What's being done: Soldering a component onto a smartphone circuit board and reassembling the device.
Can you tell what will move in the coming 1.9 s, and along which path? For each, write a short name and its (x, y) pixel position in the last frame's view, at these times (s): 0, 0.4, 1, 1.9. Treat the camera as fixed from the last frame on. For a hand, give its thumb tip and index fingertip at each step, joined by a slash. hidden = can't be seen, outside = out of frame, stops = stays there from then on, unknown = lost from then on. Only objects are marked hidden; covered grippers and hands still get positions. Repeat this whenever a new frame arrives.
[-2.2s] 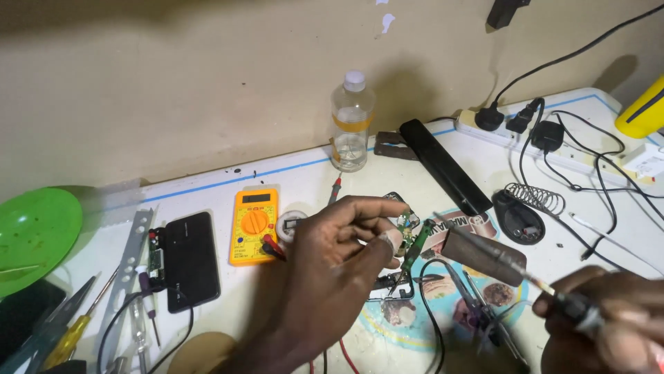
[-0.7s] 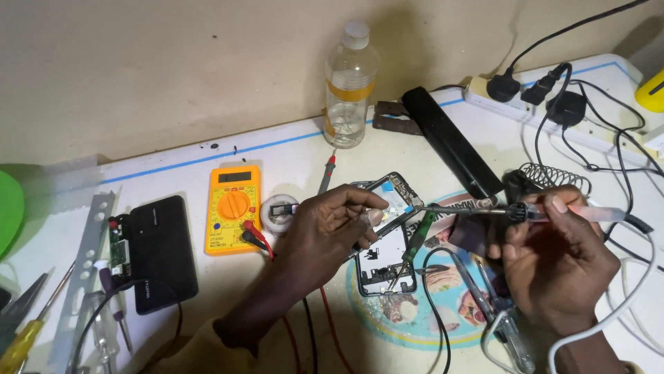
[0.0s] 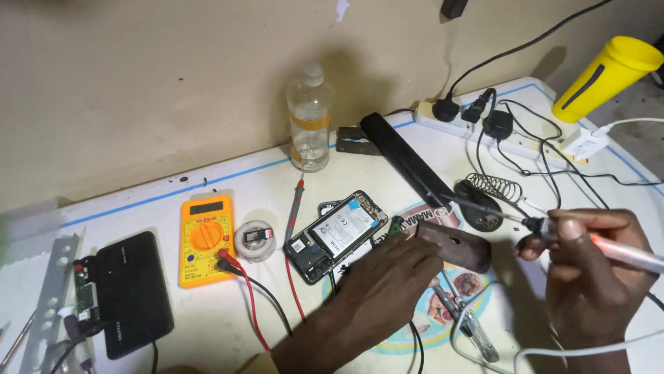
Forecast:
soldering iron: (550, 229) (486, 290) (576, 305) (652, 175)
left hand: (418, 278)/(433, 273) (408, 286)/(432, 252) (412, 284)/(428, 250) (434, 232)/(439, 203)
right hand: (575, 228)/(575, 231) (481, 301)/(480, 288) (569, 320)/(562, 298) outside

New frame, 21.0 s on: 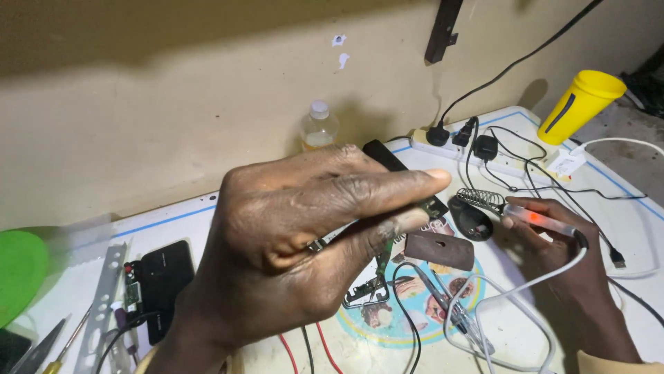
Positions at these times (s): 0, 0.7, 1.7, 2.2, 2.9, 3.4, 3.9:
small green circuit board: hidden (429, 185) (447, 201) (452, 210) (456, 214) (456, 214) (455, 223)
right hand: (512, 217)/(514, 205) (438, 216)/(432, 154) (459, 215)/(479, 195) (469, 222)/(483, 201) (471, 226)/(485, 203) stops

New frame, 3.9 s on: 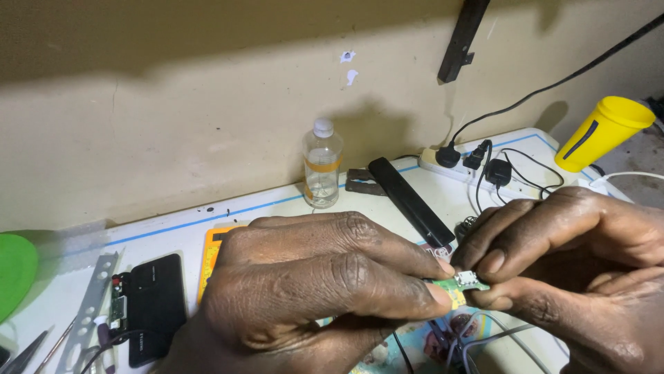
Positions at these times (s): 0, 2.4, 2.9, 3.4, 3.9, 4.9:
soldering iron: hidden hidden (509, 273) (606, 305) (529, 356) (612, 351)
small green circuit board: (462, 285) (460, 287) (425, 256) hidden hidden hidden

